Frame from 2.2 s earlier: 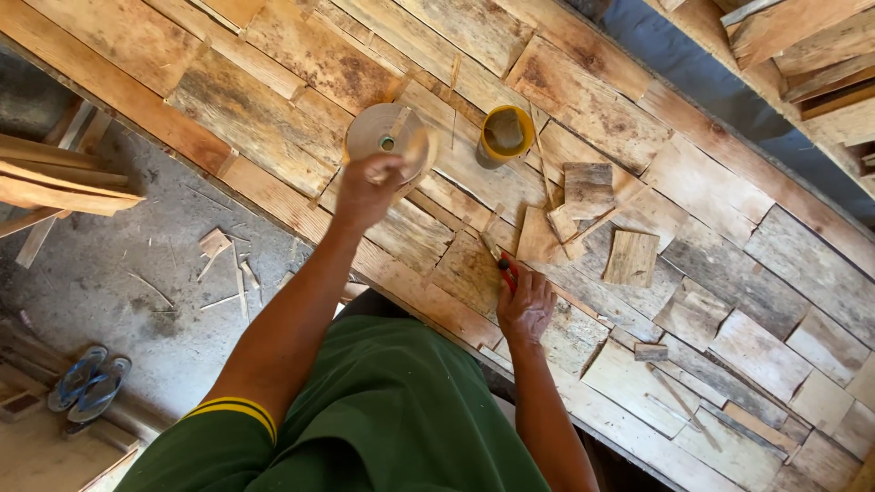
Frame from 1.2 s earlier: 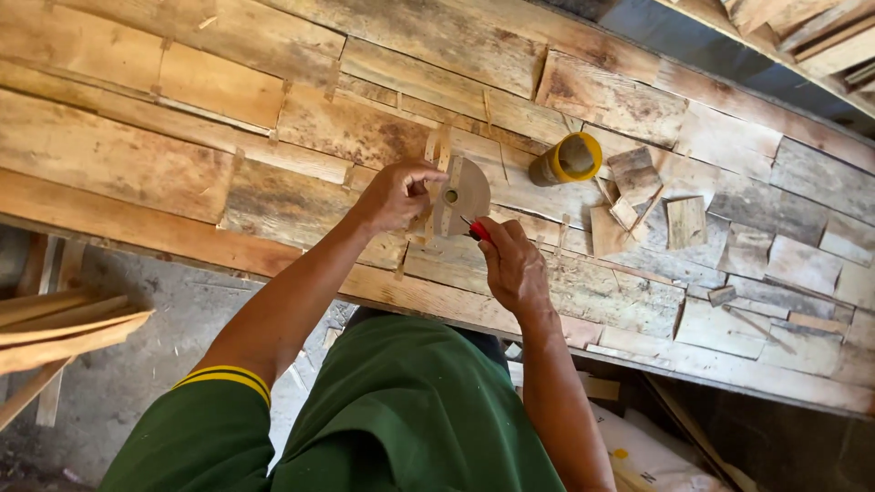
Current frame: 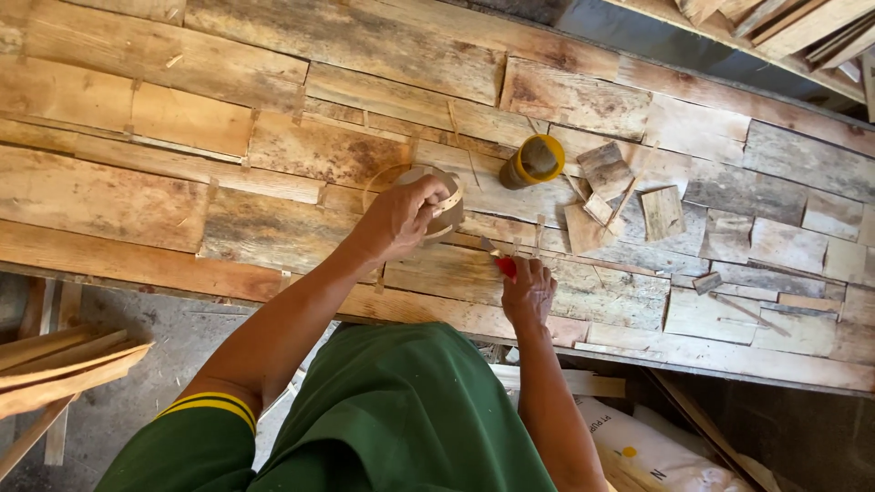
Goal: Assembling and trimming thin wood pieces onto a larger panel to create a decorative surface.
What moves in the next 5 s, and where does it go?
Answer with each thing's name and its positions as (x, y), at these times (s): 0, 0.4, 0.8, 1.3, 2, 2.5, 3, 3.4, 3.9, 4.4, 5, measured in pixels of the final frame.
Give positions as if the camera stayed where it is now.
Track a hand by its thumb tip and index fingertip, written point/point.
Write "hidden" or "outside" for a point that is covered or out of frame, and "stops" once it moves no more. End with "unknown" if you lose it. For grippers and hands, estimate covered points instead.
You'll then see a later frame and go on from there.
strip of perforated brown paper tape: (447, 202) (476, 214) (495, 209) (501, 208) (439, 138) (423, 136) (436, 162) (513, 236) (521, 132) (504, 133) (521, 167)
left hand: (437, 208)/(442, 198) (484, 216)/(494, 197) (500, 210)/(504, 179) (506, 200)/(502, 171) (382, 30)/(353, 6) (330, 13)/outside (341, 35)/(321, 2) (531, 199)/(543, 161) (511, 75)/(507, 21) (520, 154)/(461, 137) (516, 147)/(455, 138)
right hand: (506, 277)/(516, 258) (487, 225)/(481, 212) (496, 206)/(486, 213) (508, 222)/(499, 228) (523, 242)/(527, 241) (526, 270)/(533, 262) (539, 290)/(541, 288) (530, 223)/(527, 188) (533, 177)/(524, 190) (520, 157)/(517, 174) (542, 185)/(540, 200)

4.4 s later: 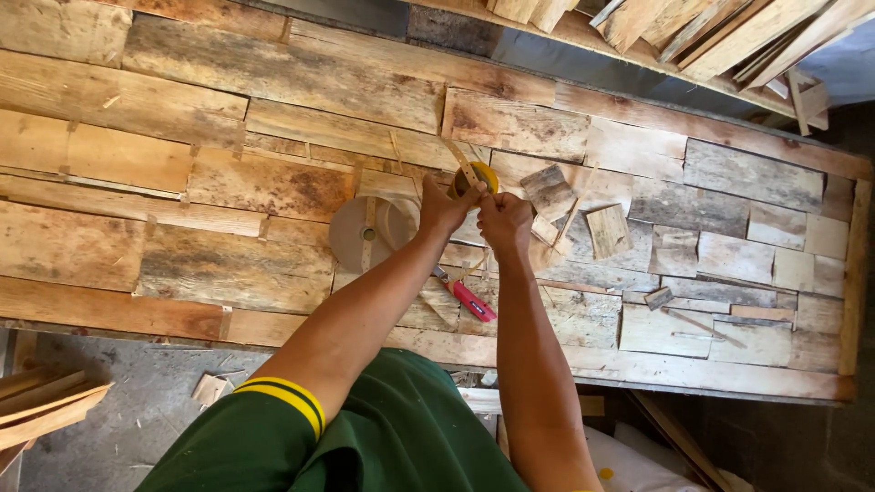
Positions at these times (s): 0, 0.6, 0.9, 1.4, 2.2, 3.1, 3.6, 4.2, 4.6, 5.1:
strip of perforated brown paper tape: (468, 169) (485, 201) (505, 221) (487, 186) (454, 190) (387, 152) (259, 124) (16, 363) (47, 423) outside
left hand: (484, 188)/(429, 173) (480, 182)/(423, 174) (476, 180)/(424, 176) (442, 178)/(480, 197) (449, 179)/(447, 193) (348, 130)/(344, 135) (146, 86)/(141, 101) outside outside outside
right hand: (483, 192)/(481, 207) (503, 219)/(502, 232) (521, 234)/(519, 245) (514, 208)/(513, 215) (457, 232)/(468, 184) (456, 229)/(465, 180) (453, 230)/(467, 183) (438, 229)/(477, 176) (450, 240)/(475, 205) (456, 308)/(461, 287)

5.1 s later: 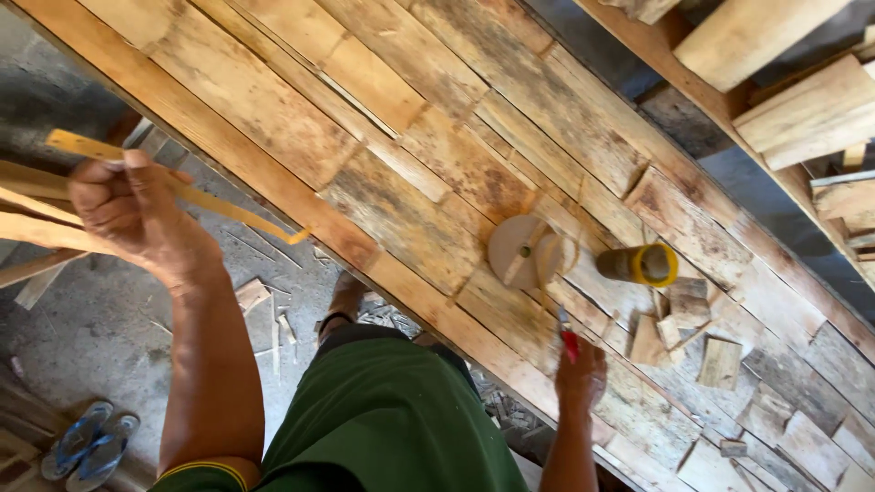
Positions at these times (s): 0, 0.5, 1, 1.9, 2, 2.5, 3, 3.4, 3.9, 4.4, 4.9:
red utility knife: (569, 340) (604, 364) (569, 311) (266, 135) (246, 115) (181, 11) outside outside outside outside outside
strip of perforated brown paper tape: (185, 191) (113, 124) (31, 90) (249, 163) (230, 147) (184, 66) (207, 30) (215, 36) (213, 38) (210, 34) (217, 39)
left hand: (132, 156)/(132, 174) (89, 114)/(86, 127) (65, 98)/(49, 107) (249, 174)/(248, 189) (232, 160)/(230, 175) (193, 87)/(194, 83) (208, 45)/(211, 55) (213, 47)/(210, 58) (212, 44)/(206, 57) (213, 41)/(201, 58) (216, 41)/(208, 56)
right hand: (561, 348)/(575, 335) (594, 371)/(616, 370) (559, 306)/(578, 306) (250, 152)/(252, 143) (232, 135)/(234, 125) (176, 33)/(192, 29) (202, 6)/outside (217, 20)/(230, 8) (218, 20)/(229, 8) (212, 24)/(229, 13) (221, 27)/(233, 13)

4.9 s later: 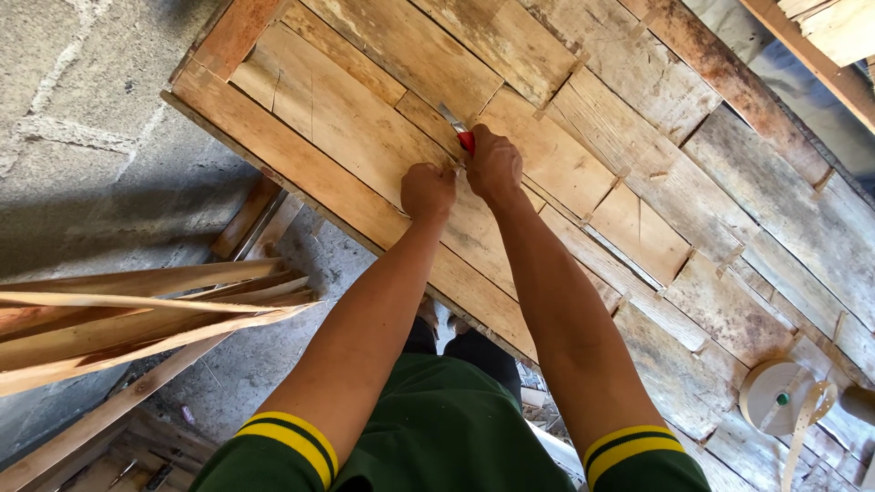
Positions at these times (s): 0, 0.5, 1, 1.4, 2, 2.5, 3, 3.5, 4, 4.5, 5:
red utility knife: (463, 137) (480, 135) (488, 137) (480, 145) (485, 191) (483, 190) (501, 192) (455, 172) (404, 191) (371, 156) (382, 143)
strip of perforated brown paper tape: (457, 168) (460, 170) (461, 172) (458, 170) (417, 247) (419, 246) (419, 246) (345, 279) (256, 261) (341, 180) (357, 163)
left hand: (455, 169)/(444, 183) (459, 171)/(441, 186) (453, 175)/(440, 182) (451, 171)/(437, 188) (450, 182)/(447, 185) (451, 184)/(451, 183) (447, 179)/(443, 183) (285, 241)/(290, 247) (240, 229)/(241, 225) (338, 182)/(339, 182) (367, 165)/(358, 158)
right hand: (463, 157)/(475, 141) (466, 164)/(488, 148) (474, 150)/(497, 147) (470, 170)/(492, 145) (493, 199)/(492, 189) (490, 199)/(488, 189) (509, 204)/(506, 195) (444, 196)/(466, 182) (389, 193)/(396, 187) (344, 173)/(352, 154) (368, 154)/(379, 138)

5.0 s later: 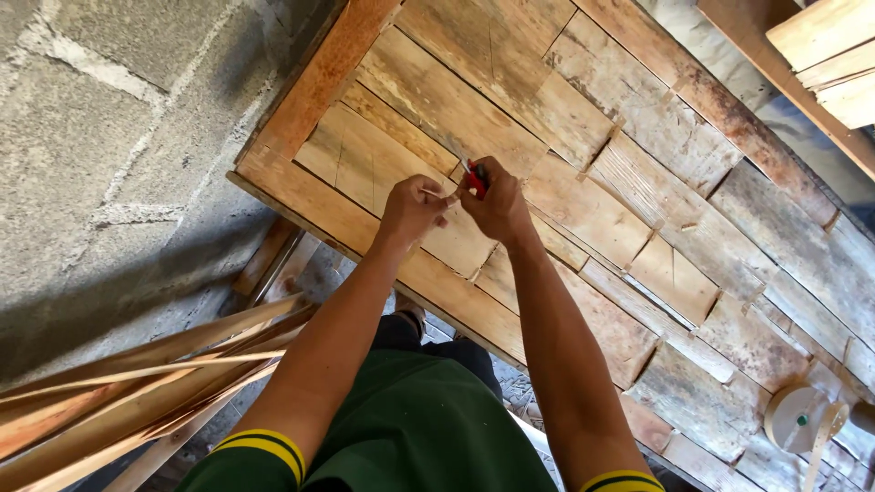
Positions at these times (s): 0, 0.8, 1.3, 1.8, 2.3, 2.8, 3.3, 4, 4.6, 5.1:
red utility knife: (474, 179) (479, 138) (469, 142) (468, 144) (484, 137) (483, 141) (472, 151) (476, 192) (485, 199) (480, 163)
strip of perforated brown paper tape: (446, 197) (457, 172) (456, 170) (456, 176) (455, 180) (456, 180) (448, 190) (425, 228) (433, 222) (434, 230)
left hand: (452, 197)/(440, 190) (452, 180)/(447, 195) (449, 180)/(447, 195) (448, 181)/(447, 195) (444, 189)/(443, 199) (446, 187)/(445, 196) (437, 173)/(449, 188) (447, 184)/(446, 188) (453, 183)/(453, 187) (440, 172)/(444, 180)
right hand: (462, 190)/(470, 175) (474, 155)/(488, 138) (466, 151)/(482, 136) (466, 152)/(481, 140) (473, 155)/(488, 144) (469, 157)/(490, 144) (460, 181)/(482, 145) (484, 208)/(484, 187) (493, 216)/(492, 197) (471, 169)/(491, 166)

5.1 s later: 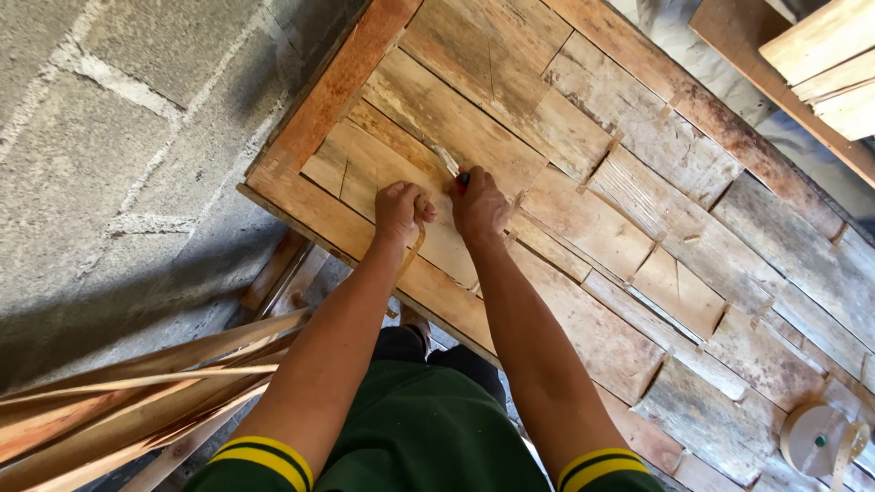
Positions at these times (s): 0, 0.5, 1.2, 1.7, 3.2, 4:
red utility knife: (458, 175) (492, 187) (521, 195) (517, 148) (520, 136) (496, 147)
strip of perforated brown paper tape: (416, 243) (438, 232) (493, 204) (503, 165) (496, 165) (486, 169)
left hand: (419, 185)/(424, 193) (454, 195)/(453, 193) (498, 206)/(495, 198) (501, 173)/(494, 186) (486, 171)/(468, 175) (490, 167)/(462, 176)
right hand: (450, 181)/(469, 177) (479, 189)/(483, 186) (507, 206)/(508, 210) (509, 157)/(517, 154) (509, 153)/(523, 140) (487, 166)/(511, 143)

